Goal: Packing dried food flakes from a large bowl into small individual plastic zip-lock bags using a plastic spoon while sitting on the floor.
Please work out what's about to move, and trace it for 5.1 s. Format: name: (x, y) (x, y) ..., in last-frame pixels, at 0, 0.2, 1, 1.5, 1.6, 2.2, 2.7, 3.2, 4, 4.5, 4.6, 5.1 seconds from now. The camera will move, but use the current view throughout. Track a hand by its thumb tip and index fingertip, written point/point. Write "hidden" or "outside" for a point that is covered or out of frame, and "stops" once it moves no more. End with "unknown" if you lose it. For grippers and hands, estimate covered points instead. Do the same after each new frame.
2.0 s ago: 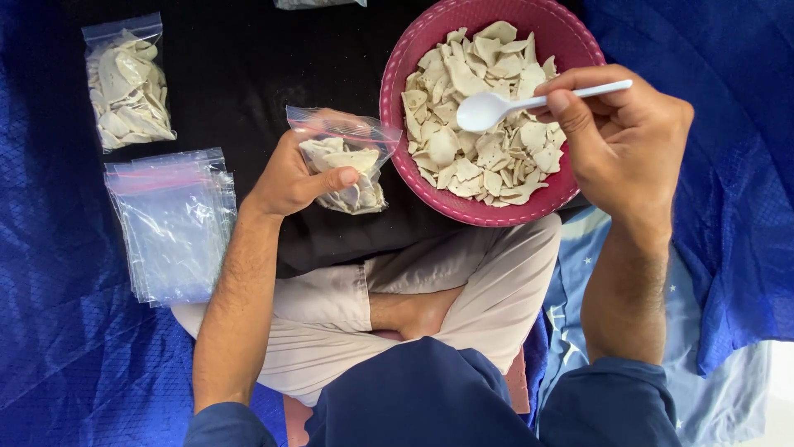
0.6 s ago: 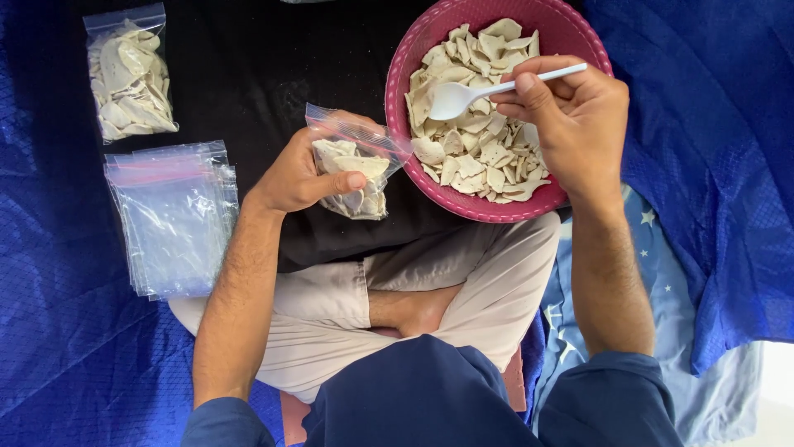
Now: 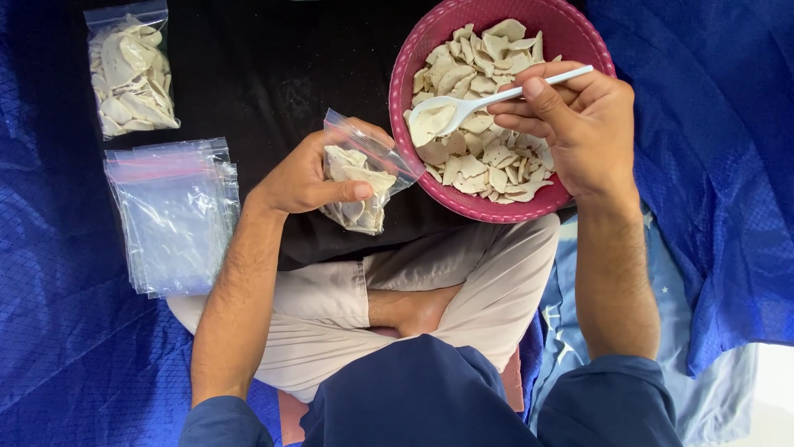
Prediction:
white plastic spoon: (486, 101) (493, 108) (484, 127) (473, 130) (467, 131) (455, 139) (441, 165) (468, 143) (521, 148) (479, 166) stops
small open zip-lock bag of flakes: (363, 175) (367, 184) (366, 189) (366, 190) (367, 189) (368, 189) (366, 184) (363, 172) (353, 152) (334, 156) (331, 159) (326, 165)
cream dried food flake: (428, 124) (429, 139) (410, 148) (404, 148) (399, 148) (385, 157) hidden hidden hidden hidden hidden hidden
left hand: (366, 201)/(383, 148) (368, 208)/(385, 178) (363, 212)/(390, 167) (365, 214)/(391, 164) (365, 214)/(389, 157) (363, 213)/(386, 169) (369, 199)/(393, 156) (354, 159)/(386, 143) (341, 118)/(369, 113) (310, 146)/(338, 137) (306, 156)/(334, 144) (300, 159)/(302, 136)
right hand: (529, 88)/(524, 77) (540, 91)/(533, 83) (527, 113)/(521, 104) (514, 117)/(510, 106) (507, 121)/(504, 108) (484, 138)/(479, 121) (464, 179)/(463, 159) (495, 154)/(499, 132) (540, 155)/(550, 137) (518, 202)/(553, 160) (466, 209)/(492, 176) (347, 143)/(343, 144)

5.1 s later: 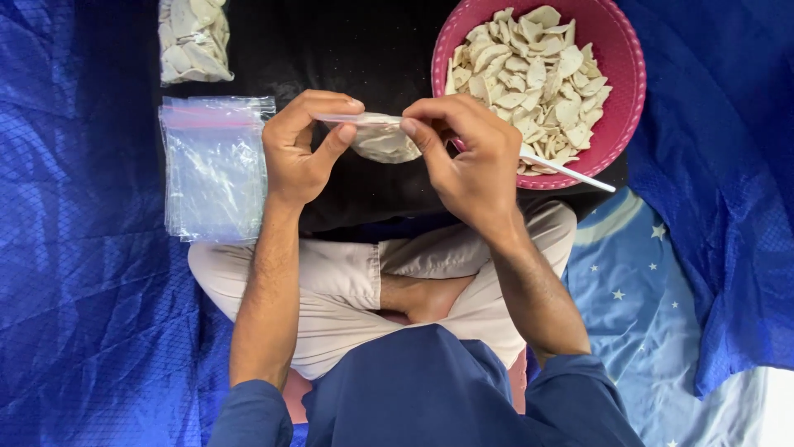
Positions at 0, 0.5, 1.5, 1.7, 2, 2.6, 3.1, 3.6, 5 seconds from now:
small open zip-lock bag of flakes: (380, 135) (365, 137) (358, 108) (354, 107) (366, 111) (384, 107) (408, 88) (297, 65) (331, 105)
left hand: (354, 127)/(358, 107) (360, 130)/(355, 112) (353, 134)/(326, 82) (354, 140)/(326, 79) (365, 154)/(336, 82) (348, 124)/(346, 97) (396, 163)/(366, 86) (329, 126)/(302, 72) (350, 150)/(327, 94)
right hand: (405, 116)/(402, 115) (410, 125)/(412, 117) (374, 141)/(387, 91) (383, 133)/(390, 89) (364, 156)/(371, 116) (363, 159)/(376, 101) (378, 133)/(394, 87) (366, 148)/(380, 77) (356, 154)/(360, 106)

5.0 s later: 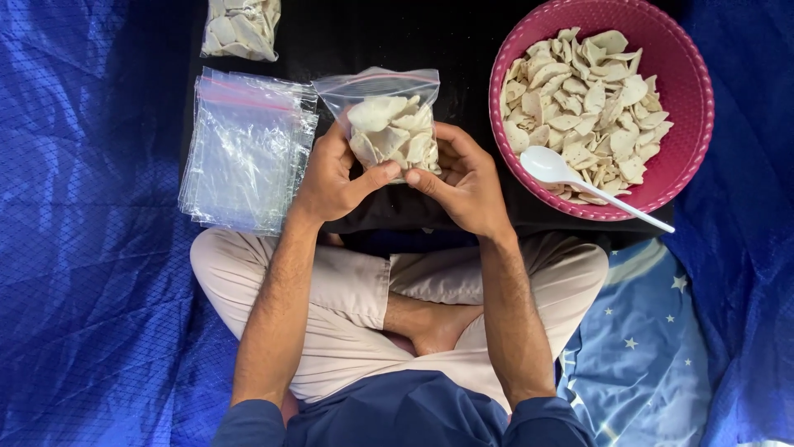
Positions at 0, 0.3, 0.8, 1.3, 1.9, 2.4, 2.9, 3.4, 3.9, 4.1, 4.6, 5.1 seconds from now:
white plastic spoon: (592, 189) (592, 189) (592, 189) (592, 189) (592, 189) (592, 189) (611, 208) (627, 150) (666, 94) (643, 101) (620, 113) (628, 107)
small open zip-lock bag of flakes: (387, 124) (387, 120) (403, 127) (395, 137) (382, 129) (392, 145) (457, 142) (502, 123) (513, 114) (515, 114) (514, 120) (510, 124)
left hand: (398, 171)/(385, 112) (397, 168)/(384, 120) (402, 167)/(397, 134) (396, 170)/(395, 141) (399, 174)/(386, 128) (405, 183)/(393, 137) (468, 170)/(467, 111) (525, 172)/(502, 26) (538, 146)/(524, 22) (534, 139)/(528, 25) (534, 138)/(540, 58) (530, 140)/(531, 106)
right hand: (403, 176)/(415, 129) (399, 184)/(414, 130) (407, 178)/(416, 138) (398, 192)/(406, 148) (410, 177)/(422, 131) (548, 253)/(566, 233) (631, 219)/(634, 194) (646, 157)/(653, 139) (683, 95)/(695, 83) (663, 103)/(676, 89) (645, 136)/(649, 114) (650, 124)/(656, 104)

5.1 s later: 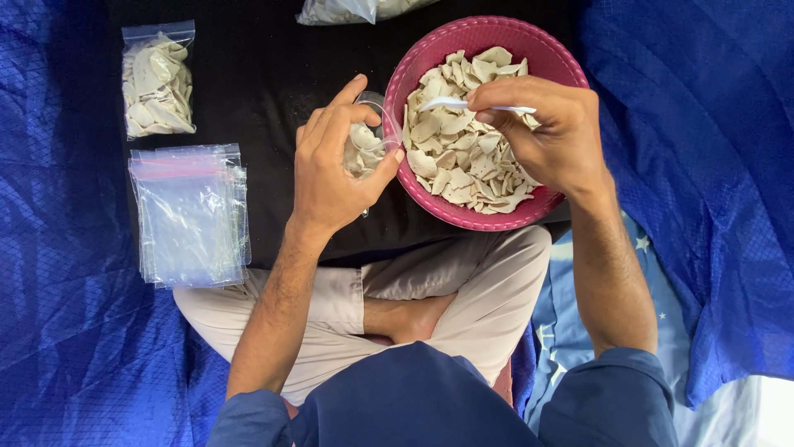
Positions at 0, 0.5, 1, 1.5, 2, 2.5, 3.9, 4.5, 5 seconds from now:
white plastic spoon: (469, 104) (469, 108) (488, 109) (490, 84) (407, 110) (404, 129) (483, 130) (507, 95) (422, 107)
cream dried food flake: hidden hidden (435, 151) (414, 125) hidden hidden hidden hidden hidden
cream dried food flake: hidden hidden hidden hidden hidden hidden (426, 161) (432, 117) hidden
left hand: (393, 155)/(375, 128) (365, 156)/(374, 135) (367, 150)/(367, 143) (374, 160)/(374, 152) (374, 163)/(372, 154) (378, 165)/(376, 155) (376, 143)/(368, 136) (378, 154)/(374, 144) (370, 156)/(367, 143)
right hand: (489, 116)/(477, 101) (478, 107)/(477, 97) (503, 94)/(502, 91) (517, 62)/(510, 58) (404, 114)/(408, 102) (408, 134)/(410, 121) (497, 125)/(496, 117) (540, 81)/(538, 76) (423, 107)/(427, 98)

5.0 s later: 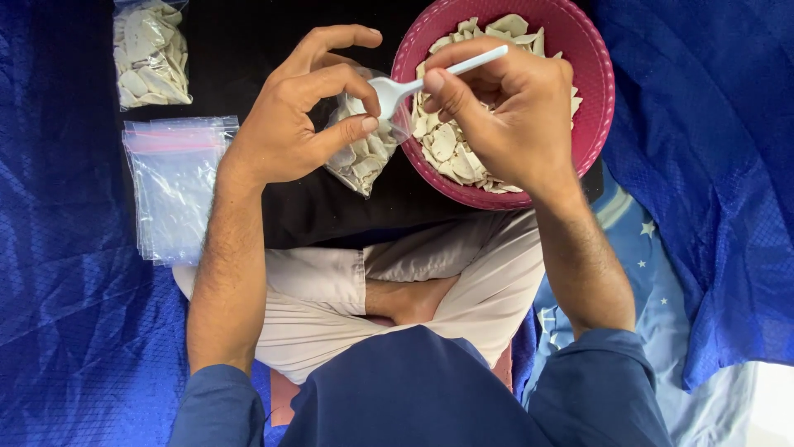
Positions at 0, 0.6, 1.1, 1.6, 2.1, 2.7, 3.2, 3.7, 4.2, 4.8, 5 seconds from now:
white plastic spoon: (428, 81) (419, 88) (412, 98) (419, 78) (496, 54) (479, 114) (476, 101) (457, 116) (481, 97) (505, 93) (502, 70)
cream dried food flake: hidden hidden hidden hidden hidden hidden hidden hidden (426, 109) (425, 117) (413, 95)
right hand: (429, 79)/(433, 69) (428, 85)/(432, 76) (416, 102)/(417, 93) (427, 79)/(432, 63) (510, 41)/(518, 33) (485, 118)/(488, 104) (478, 101)/(481, 92) (458, 123)/(460, 107) (487, 96)/(486, 88) (533, 86)/(525, 77) (534, 61)/(525, 48)

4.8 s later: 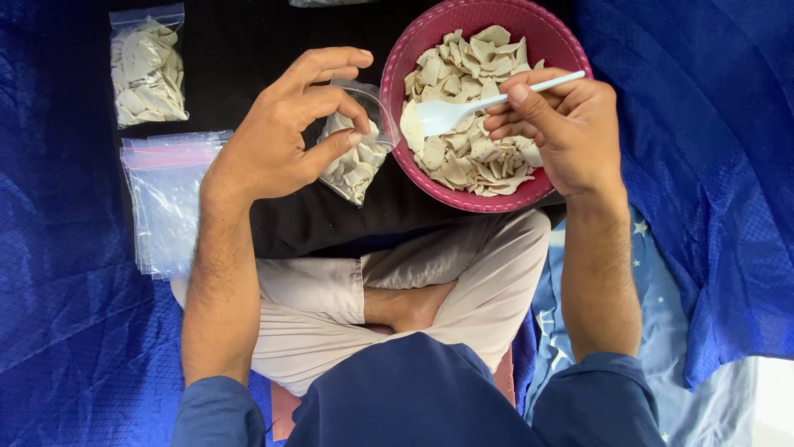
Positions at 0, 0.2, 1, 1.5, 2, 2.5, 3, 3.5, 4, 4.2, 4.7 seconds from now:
white plastic spoon: (489, 102) (483, 81) (420, 123) (449, 106) (487, 123) (471, 123) (468, 124) (478, 133) (476, 117) (464, 122) (479, 137)
small open zip-lock bag of flakes: (355, 145) (356, 147) (362, 155) (357, 163) (339, 131) stops
cream dried food flake: (412, 127) (397, 107) hidden hidden hidden hidden hidden hidden hidden hidden hidden
left hand: (353, 145)/(359, 133) (354, 151)/(362, 136) (363, 162)/(366, 75) (363, 157)/(367, 100) (340, 107)/(334, 103) (335, 115)/(292, 40) (340, 118)/(337, 107) (342, 117)/(334, 111) (337, 117)/(331, 111) (340, 118)/(332, 112) (333, 117)/(327, 111)
right hand: (516, 94)/(508, 85) (514, 72)/(505, 58) (426, 135)/(423, 120) (462, 113)/(463, 96) (498, 119)/(497, 112) (478, 125)/(477, 118) (476, 128)/(475, 117) (497, 127)/(493, 122) (490, 122)/(487, 111) (475, 127)/(470, 116) (493, 132)/(489, 127)

